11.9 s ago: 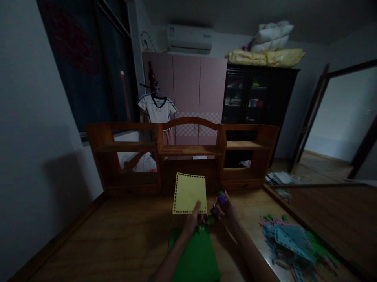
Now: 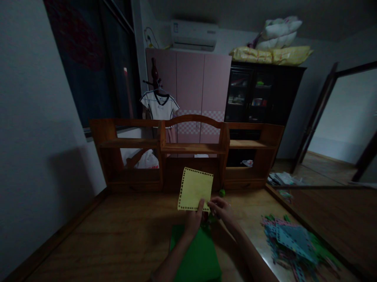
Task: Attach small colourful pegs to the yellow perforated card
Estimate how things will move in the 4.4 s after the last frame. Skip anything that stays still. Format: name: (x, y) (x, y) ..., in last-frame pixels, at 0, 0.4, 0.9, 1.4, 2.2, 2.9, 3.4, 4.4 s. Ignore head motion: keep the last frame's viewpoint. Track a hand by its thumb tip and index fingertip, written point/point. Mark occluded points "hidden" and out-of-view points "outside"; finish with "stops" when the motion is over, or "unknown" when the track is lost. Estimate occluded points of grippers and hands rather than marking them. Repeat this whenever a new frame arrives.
yellow perforated card: (196, 190) (203, 184) stops
left hand: (203, 203)/(203, 201) (199, 200)/(201, 208) (201, 201)/(201, 205) (195, 198)/(198, 205) (195, 198)/(196, 201) (201, 200)/(202, 204) (198, 200)/(199, 204) (195, 198)/(196, 199)

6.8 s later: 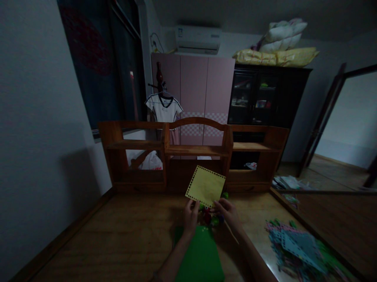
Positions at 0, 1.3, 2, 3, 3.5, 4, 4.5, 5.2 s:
left hand: (199, 201)/(200, 200) (197, 200)/(199, 201) (189, 199)/(190, 200) stops

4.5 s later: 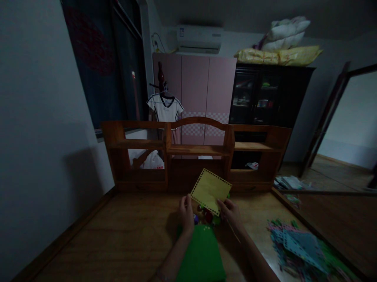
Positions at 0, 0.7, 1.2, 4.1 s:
left hand: (190, 198)/(191, 197) (191, 199)/(191, 197) (192, 198)/(191, 197) (208, 204)/(211, 219)

